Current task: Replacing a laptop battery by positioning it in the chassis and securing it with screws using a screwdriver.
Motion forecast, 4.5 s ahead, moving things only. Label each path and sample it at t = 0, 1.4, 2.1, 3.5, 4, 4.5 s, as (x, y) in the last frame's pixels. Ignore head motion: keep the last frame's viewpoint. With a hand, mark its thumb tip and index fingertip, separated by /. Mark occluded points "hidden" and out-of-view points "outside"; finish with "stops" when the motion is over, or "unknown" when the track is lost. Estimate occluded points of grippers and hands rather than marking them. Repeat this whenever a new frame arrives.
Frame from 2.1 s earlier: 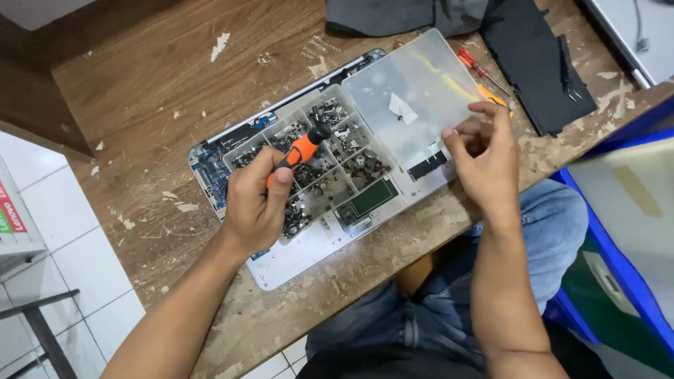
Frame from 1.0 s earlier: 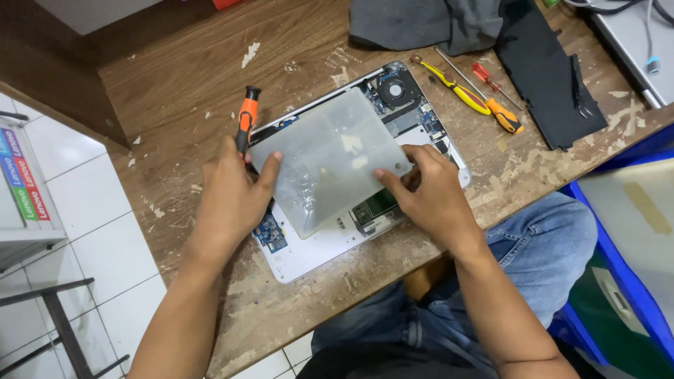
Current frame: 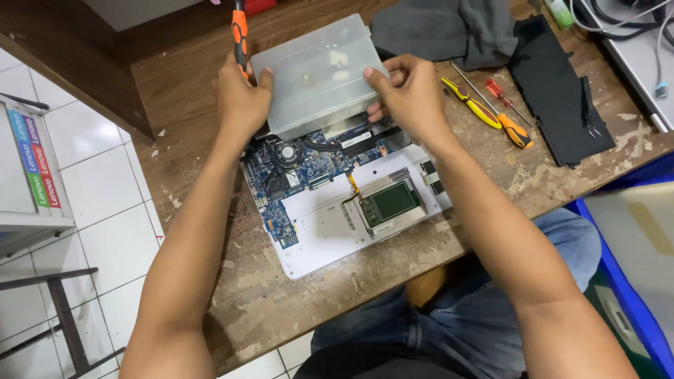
clear plastic screw organizer box: (319, 76) (307, 68) stops
orange and black precision screwdriver: (240, 37) (473, 169) (421, 52) (238, 126) (403, 142) (416, 162)
flat black laptop battery: (558, 93) (595, 69) (572, 92) (335, 152) (382, 182) (393, 186)
left hand: (266, 70)/(252, 77) (475, 180)/(463, 178) (436, 76)/(440, 90) (361, 207)/(279, 94) (403, 221)/(382, 123) (410, 218)/(398, 161)
right hand: (366, 70)/(377, 74) (546, 133)/(601, 105) (564, 206)/(605, 148) (399, 251)/(365, 183) (469, 172)/(463, 179) (462, 159)/(473, 155)

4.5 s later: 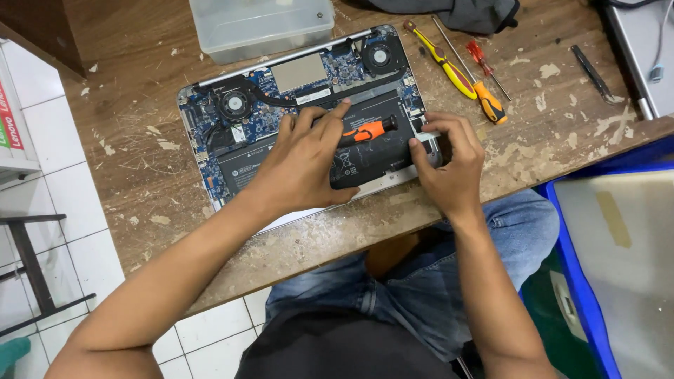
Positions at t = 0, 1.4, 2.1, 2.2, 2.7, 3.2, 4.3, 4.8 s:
orange and black precision screwdriver: (361, 133) (308, 148) (294, 120) (295, 120) (308, 145) (323, 158) (302, 53) (316, 42)
flat black laptop battery: (318, 158) (279, 162) (269, 137) (269, 138) (275, 157) (285, 172) stops
silver laptop with exposed internals: (305, 126) (305, 126) (305, 126) (251, 100) (259, 120) (273, 135) stops
left hand: (350, 194)/(340, 129) (311, 204)/(279, 153) (307, 177)/(269, 124) (307, 178)/(270, 125) (307, 192)/(274, 142) (313, 204)/(289, 146) (304, 180)/(270, 129) (270, 120)/(255, 97)
right hand: (413, 135)/(426, 130) (360, 108)/(366, 105) (345, 79)/(344, 71) (344, 82)/(344, 76) (363, 113)/(368, 104) (365, 125)/(378, 115) (287, 55)/(294, 48) (305, 37)/(312, 30)

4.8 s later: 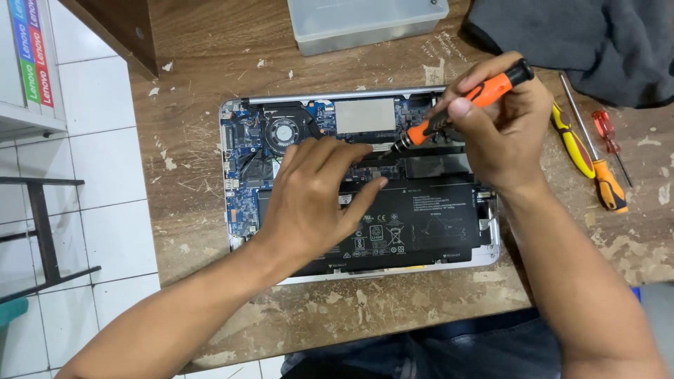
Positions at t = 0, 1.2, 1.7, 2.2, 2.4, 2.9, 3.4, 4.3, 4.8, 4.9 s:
orange and black precision screwdriver: (463, 105) (478, 123) (482, 129) (481, 134) (477, 134) (456, 142) (430, 151) (419, 164) (428, 156) (431, 159)
left hand: (385, 182)/(369, 149) (389, 176)/(382, 179) (391, 177)/(384, 176) (391, 178)/(386, 177) (396, 182)/(388, 179) (401, 218)/(400, 187) (399, 218)/(400, 187) stops
right hand: (454, 99)/(461, 90) (460, 121)/(472, 106) (459, 127)/(473, 112) (453, 136)/(472, 123) (446, 150)/(490, 92) (429, 170)/(479, 108) (414, 173)/(430, 159) (419, 179)/(396, 155) (406, 177)/(439, 152) (411, 183)/(444, 144)

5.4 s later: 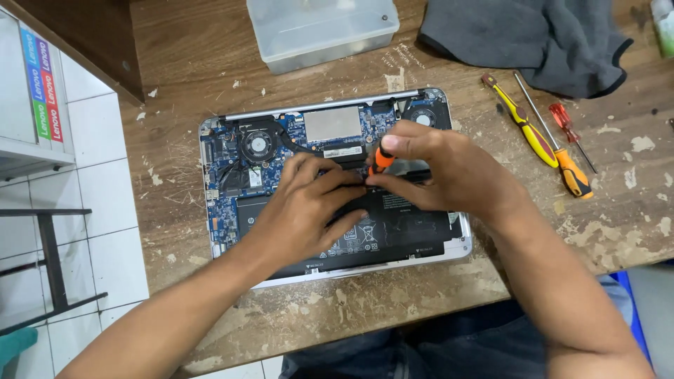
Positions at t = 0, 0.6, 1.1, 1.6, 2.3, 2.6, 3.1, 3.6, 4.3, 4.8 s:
orange and black precision screwdriver: (382, 159) (386, 153) (397, 160) (404, 135) (398, 149) (400, 154) (397, 154) (397, 156) (395, 149) (398, 154)
left hand: (367, 216)/(366, 191) (333, 186)/(279, 102) (351, 196)/(293, 108) (395, 165)/(393, 134) (393, 188)/(383, 168) (390, 185)/(393, 175) (392, 182)/(395, 179) (372, 186)/(390, 178) (356, 161)/(371, 163) (369, 165)/(380, 171)
right hand: (375, 184)/(386, 142) (388, 173)/(376, 127) (397, 187)/(410, 148) (391, 162)/(410, 112) (383, 189)/(404, 132) (396, 173)/(398, 139) (389, 174)/(396, 141) (387, 175)/(402, 140) (397, 167)/(401, 128) (390, 171)/(412, 137)

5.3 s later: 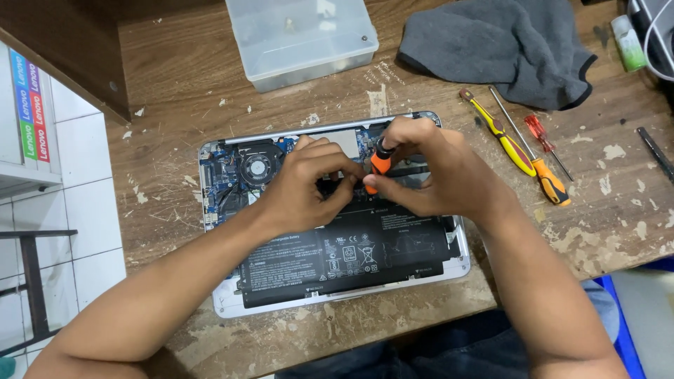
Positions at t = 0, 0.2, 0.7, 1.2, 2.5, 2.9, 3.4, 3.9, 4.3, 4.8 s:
orange and black precision screwdriver: (379, 164) (376, 167) (380, 163) (381, 155) (389, 169) (378, 155) (395, 146) (381, 129) (374, 131) (399, 119)
left hand: (352, 178)/(361, 182) (352, 177)/(363, 183) (355, 172)/(364, 174) (352, 160)/(360, 164) (340, 151)/(349, 145) (320, 131)/(330, 129) (311, 126)/(324, 124) (311, 128)/(323, 126) (307, 133)/(321, 132) (324, 155)/(329, 142)
right hand: (371, 184)/(391, 146) (373, 187)/(386, 148) (379, 177)/(390, 142) (382, 168)/(393, 130) (382, 186)/(392, 151) (375, 170)/(389, 139) (387, 160)/(419, 127) (378, 141)/(417, 107) (368, 142)/(409, 117) (394, 125)/(450, 95)

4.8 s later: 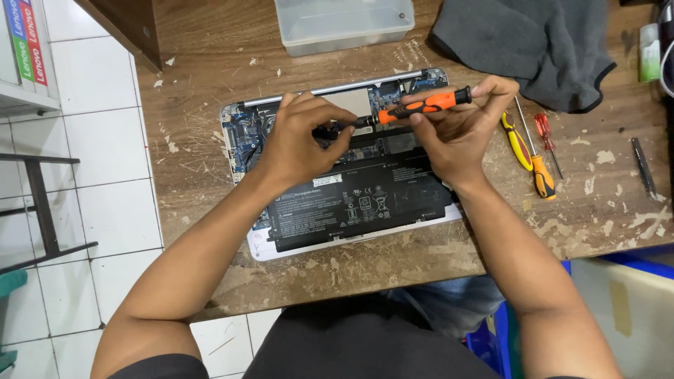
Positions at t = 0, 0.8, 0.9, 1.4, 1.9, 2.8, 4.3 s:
orange and black precision screwdriver: (421, 106) (426, 108) (426, 111) (319, 151) (294, 153) (274, 168) (304, 180)
left hand: (347, 130)/(355, 120) (356, 128)/(356, 127) (356, 135)/(357, 131) (279, 192)/(272, 180) (284, 195)/(273, 181) (284, 195)/(272, 183) (285, 200)/(285, 196)
right hand: (416, 111)/(472, 92) (420, 113)/(482, 96) (419, 115)/(479, 97) (312, 164)/(330, 128) (293, 165)/(300, 132) (283, 179)/(269, 168) (302, 189)/(309, 172)

